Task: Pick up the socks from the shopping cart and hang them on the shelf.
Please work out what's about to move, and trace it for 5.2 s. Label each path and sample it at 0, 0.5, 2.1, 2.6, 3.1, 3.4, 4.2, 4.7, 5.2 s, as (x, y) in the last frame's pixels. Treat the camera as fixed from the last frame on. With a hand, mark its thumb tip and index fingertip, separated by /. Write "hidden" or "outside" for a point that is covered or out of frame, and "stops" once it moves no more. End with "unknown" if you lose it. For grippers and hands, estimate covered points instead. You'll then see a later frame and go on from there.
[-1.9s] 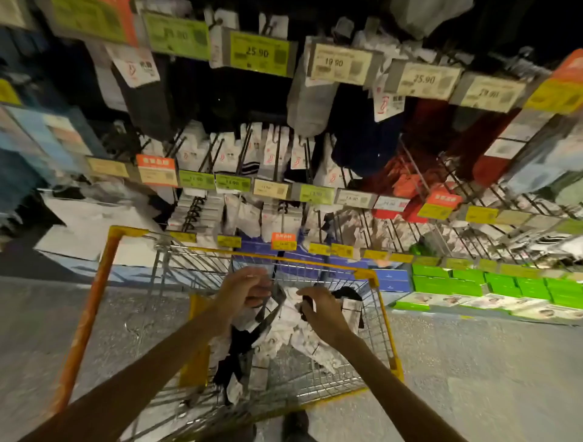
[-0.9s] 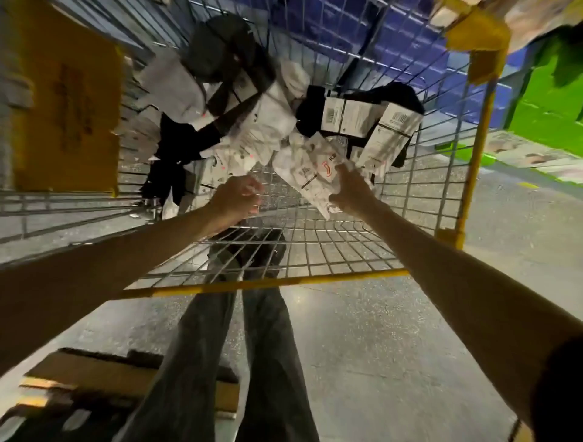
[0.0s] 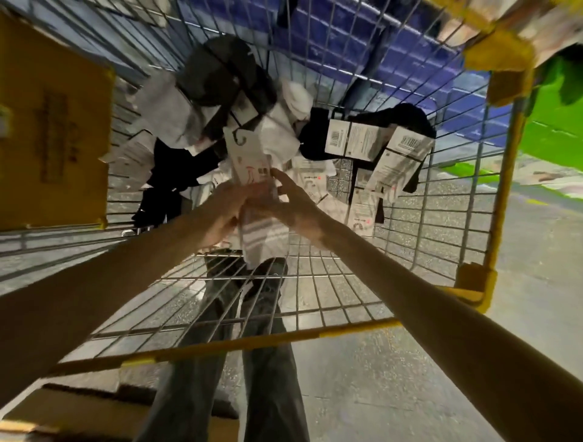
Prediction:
gray socks with white stripes: (259, 205) (215, 204) hidden hidden hidden hidden hidden hidden hidden
white ankle socks: (312, 182) (312, 182) (220, 228) (223, 225) (192, 204) (144, 122) hidden hidden outside
black socks with white stripes: (364, 205) (364, 205) (364, 205) (358, 190) (250, 236) hidden hidden hidden hidden
left hand: (270, 182)/(269, 184) (227, 195)/(235, 183) (240, 232)/(238, 213) (238, 230)/(245, 206) (210, 193)/(199, 164) (118, 75)/outside unknown
right hand: (258, 208)/(262, 177) (299, 228)/(331, 177) (341, 235)/(374, 202) (334, 219)/(364, 200) (288, 241)/(290, 252) (514, 181)/(540, 219) unknown

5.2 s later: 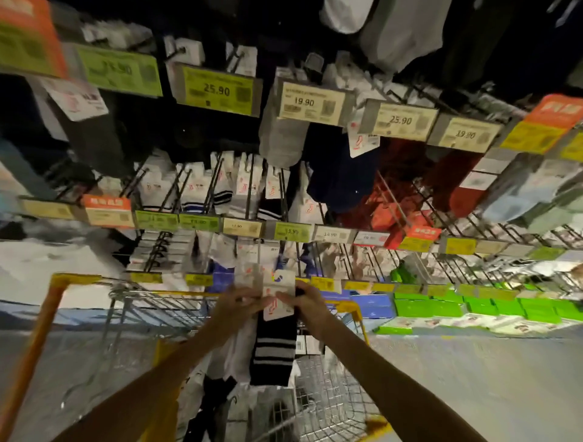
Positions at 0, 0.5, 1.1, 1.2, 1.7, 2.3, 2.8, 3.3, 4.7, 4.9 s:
gray socks with white stripes: (221, 351) hidden hidden hidden hidden hidden hidden hidden (309, 279) (332, 256)
white ankle socks: (242, 333) (243, 302) (251, 298) (251, 296) (253, 290) (246, 282) (257, 290) (264, 313) (352, 264) (375, 231)
black socks with white stripes: (276, 330) (281, 283) (286, 273) (286, 272) (286, 265) (280, 212) (277, 194) stops
left hand: (270, 301)/(268, 301) (270, 271)/(257, 276) (270, 275)/(262, 274) (270, 271)/(261, 270) (273, 261)/(260, 265) (254, 264)/(247, 260) (262, 272)/(258, 262) (275, 288)/(248, 253) (363, 222)/(353, 172) (400, 172)/(391, 106)
right hand: (277, 300)/(276, 288) (278, 251)/(282, 254) (283, 249)/(281, 241) (284, 248)/(281, 242) (289, 245)/(286, 241) (286, 247)/(286, 249) (280, 253)/(278, 257) (269, 277)/(269, 272) (395, 223)/(396, 181) (431, 175)/(441, 120)

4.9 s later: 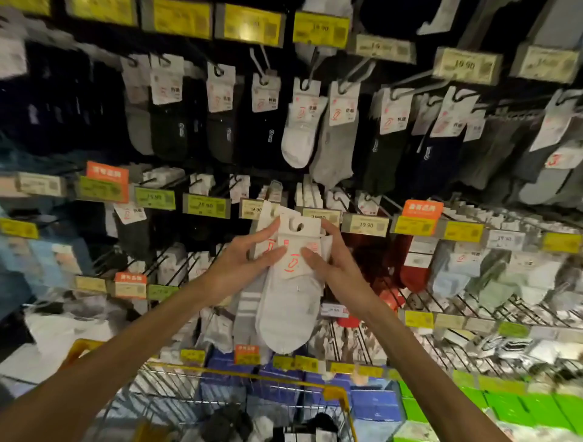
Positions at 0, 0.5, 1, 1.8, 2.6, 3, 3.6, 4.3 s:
gray socks with white stripes: (249, 296) (260, 202) (276, 175) (262, 173) (240, 176) (268, 217) (243, 358) (230, 377)
white ankle socks: (291, 287) (301, 179) (311, 137) (301, 127) (298, 128) (301, 123) (301, 123) hidden
left hand: (284, 246)/(282, 214) (292, 120)/(289, 99) (301, 87)/(296, 82) (269, 117)/(272, 105) (219, 114)/(194, 82) (257, 158)/(260, 145) (222, 334)/(226, 327) (214, 349)/(216, 343)
right hand: (306, 248)/(314, 219) (316, 124)/(327, 101) (325, 75)/(331, 70) (303, 105)/(306, 86) (279, 120)/(285, 124) (266, 153)/(262, 153) (234, 315)/(238, 317) (225, 327)/(229, 335)

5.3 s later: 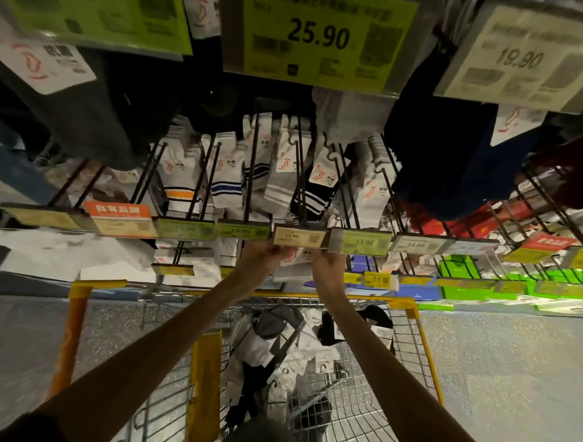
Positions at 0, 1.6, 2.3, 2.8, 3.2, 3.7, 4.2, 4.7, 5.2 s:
gray socks with white stripes: (293, 264) (279, 192) stops
gray socks with white stripes: hidden hidden (252, 349) (246, 339) (254, 362) (288, 376) (290, 403) (271, 410) (264, 408)
dark gray ankle socks: hidden hidden (280, 353) (280, 353) (280, 353) (280, 353) (280, 353) (281, 357) (287, 407)
left hand: (295, 248)/(299, 240) (270, 249)/(270, 253) (268, 382)/(268, 374) (266, 353)/(251, 334) (266, 389)/(262, 373) (270, 404)/(269, 394) (289, 397)/(291, 390) (263, 391)/(248, 370) (267, 378)/(278, 386)
right hand: (308, 244)/(307, 240) (299, 295)/(298, 280) (298, 384)/(294, 370) (287, 380)/(284, 358) (282, 374)/(281, 369) (293, 367)/(287, 359) (293, 378)/(283, 381) (274, 363)/(283, 345) (291, 414)/(283, 401)

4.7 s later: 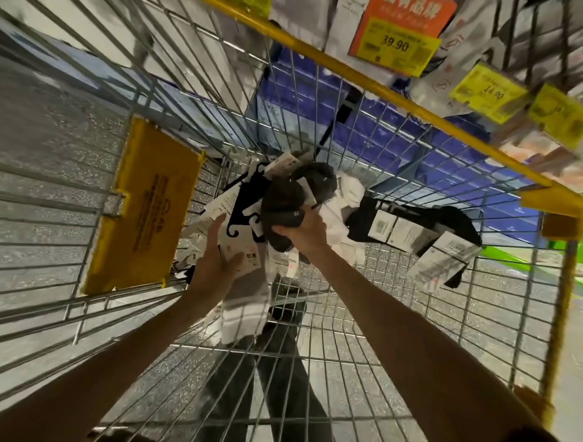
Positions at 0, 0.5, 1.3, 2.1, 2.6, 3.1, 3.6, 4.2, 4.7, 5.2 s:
gray socks with white stripes: (244, 283) (231, 273) (209, 214) (187, 211) hidden hidden hidden hidden hidden hidden
dark gray ankle socks: (282, 211) (260, 278) (245, 246) (220, 263) (187, 334) hidden hidden hidden hidden hidden
dark gray ankle socks: (318, 184) (318, 184) (318, 184) (320, 230) hidden hidden hidden hidden hidden hidden
left hand: (240, 255)/(226, 218) (248, 234)/(264, 255) (251, 226)/(246, 224) (240, 225)/(228, 221) (233, 196)/(233, 227) unknown
right hand: (270, 228)/(292, 212) (270, 297)/(262, 273) (300, 209)/(275, 180) (309, 209)/(324, 187) (312, 239)/(316, 201) unknown

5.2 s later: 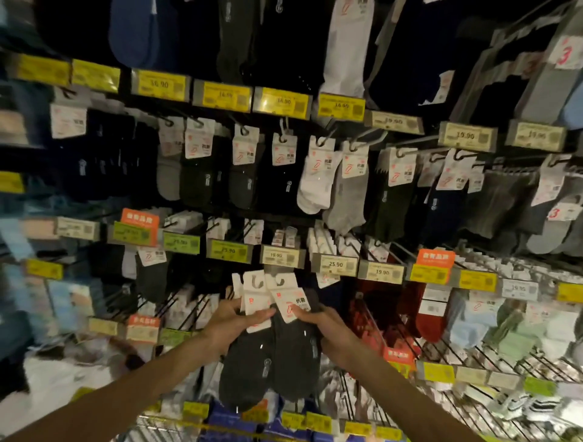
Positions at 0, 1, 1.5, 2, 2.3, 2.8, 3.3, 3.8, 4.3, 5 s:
gray socks with white stripes: hidden hidden hidden hidden hidden hidden hidden hidden (184, 215) (187, 186)
dark gray ankle socks: (248, 351) (166, 198) (170, 199) (172, 198) (168, 197) (174, 201) (187, 203) (202, 185) (213, 176) (241, 174)
dark gray ankle socks: (295, 342) (218, 176) (222, 181) (227, 180) (239, 174) (233, 164) (221, 136) hidden hidden hidden
left hand: (271, 314)/(270, 303) (183, 161)/(180, 157) (192, 166)/(188, 161) (192, 163)/(189, 159) (189, 167)/(184, 160) (191, 168)/(190, 163) (199, 149)/(205, 159) (192, 131)/(204, 153) (204, 131)/(214, 154) (191, 174)/(189, 165)
right hand: (288, 311)/(288, 306) (218, 140)/(234, 133) (223, 147)/(239, 140) (228, 141)/(244, 138) (242, 140)/(256, 143) (243, 155)/(243, 161) (198, 165)/(212, 162) (218, 144)/(233, 138) (228, 130)/(239, 121) (244, 144)/(261, 144)

